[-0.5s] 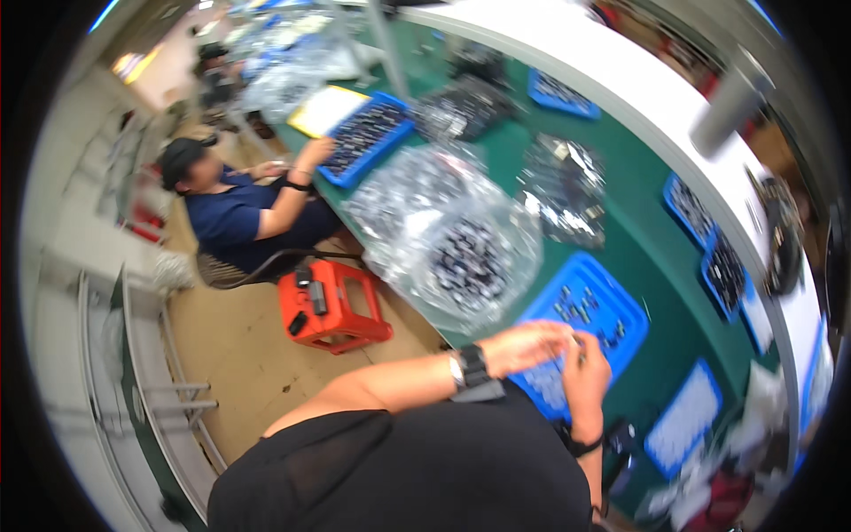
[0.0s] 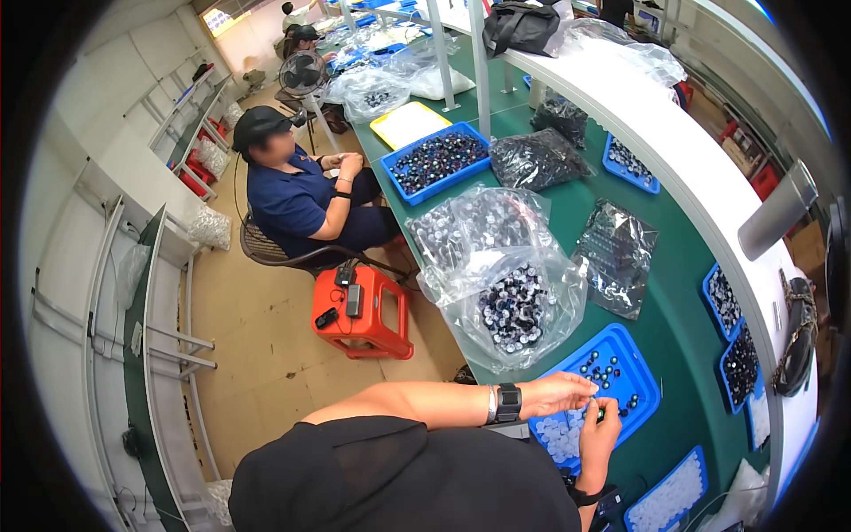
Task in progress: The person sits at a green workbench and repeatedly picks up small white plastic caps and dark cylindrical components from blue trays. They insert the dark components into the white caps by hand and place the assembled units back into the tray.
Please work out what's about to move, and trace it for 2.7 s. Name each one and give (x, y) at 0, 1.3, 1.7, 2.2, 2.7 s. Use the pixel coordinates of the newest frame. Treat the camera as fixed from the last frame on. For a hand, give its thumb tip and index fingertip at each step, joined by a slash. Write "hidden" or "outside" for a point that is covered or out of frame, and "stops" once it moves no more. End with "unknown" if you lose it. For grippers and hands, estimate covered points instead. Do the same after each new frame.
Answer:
left hand: (594, 387)/(593, 390) (585, 393)/(588, 398) (591, 399)/(593, 399) (592, 402)/(594, 397) (589, 414)/(592, 399)

